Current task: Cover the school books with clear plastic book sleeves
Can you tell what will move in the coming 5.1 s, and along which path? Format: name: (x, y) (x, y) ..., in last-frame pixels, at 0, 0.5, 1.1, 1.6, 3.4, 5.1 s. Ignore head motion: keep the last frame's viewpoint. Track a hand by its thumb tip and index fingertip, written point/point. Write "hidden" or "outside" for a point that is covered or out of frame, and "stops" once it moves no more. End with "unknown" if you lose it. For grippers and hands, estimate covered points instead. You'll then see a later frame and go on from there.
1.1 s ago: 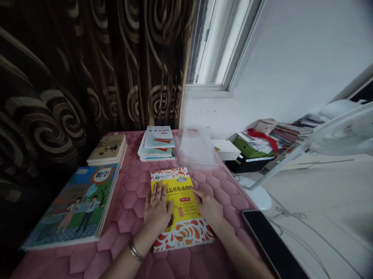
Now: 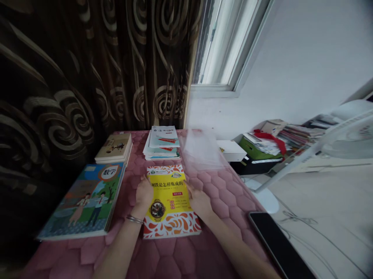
left hand: (148, 179)/(146, 177) (200, 233)/(195, 207) (203, 260)/(204, 227) (201, 258)/(202, 229) (154, 191)/(152, 194) (146, 178)/(147, 182)
right hand: (192, 192)/(186, 181) (188, 189)/(183, 181) (181, 166)/(180, 167) (148, 201)/(144, 188) (185, 198)/(184, 188) (177, 219)/(169, 213)

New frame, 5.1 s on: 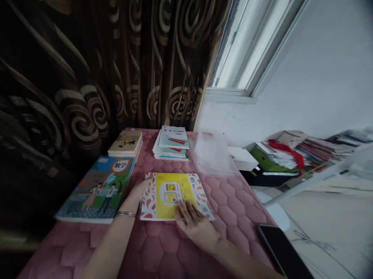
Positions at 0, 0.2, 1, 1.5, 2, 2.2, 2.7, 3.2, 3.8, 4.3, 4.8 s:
yellow book with orange-patterned borders: (174, 196) (175, 198) (176, 198) (174, 199) (178, 200) (178, 201) (180, 214) (179, 213) stops
clear plastic book sleeve: (174, 196) (175, 198) (176, 198) (173, 193) (170, 153) (170, 153) (170, 161) (174, 163) (177, 169) stops
left hand: (155, 175)/(156, 179) (156, 180)/(152, 178) (171, 210)/(174, 198) (161, 245)/(168, 231) (170, 222)/(175, 209) (171, 223)/(176, 211) (172, 238)/(175, 227) (173, 242)/(176, 227) (164, 239)/(172, 224) (165, 238)/(172, 224) (164, 239)/(170, 229)
right hand: (183, 219)/(175, 212) (183, 223)/(175, 214) (186, 227)/(178, 216) (193, 209)/(186, 212) (183, 139)/(183, 143) (181, 144)/(180, 143) (176, 148)/(181, 148) (181, 155)/(177, 150) (196, 250)/(189, 232) (194, 247)/(188, 232) (197, 240)/(187, 235)

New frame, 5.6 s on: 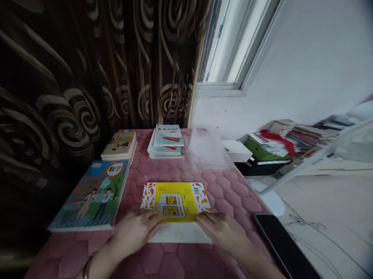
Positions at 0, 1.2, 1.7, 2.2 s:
left hand: (157, 220)/(161, 215) (148, 174)/(145, 173) (155, 154)/(154, 157) (149, 165)/(151, 167)
right hand: (203, 219)/(198, 224) (157, 198)/(154, 182) stops

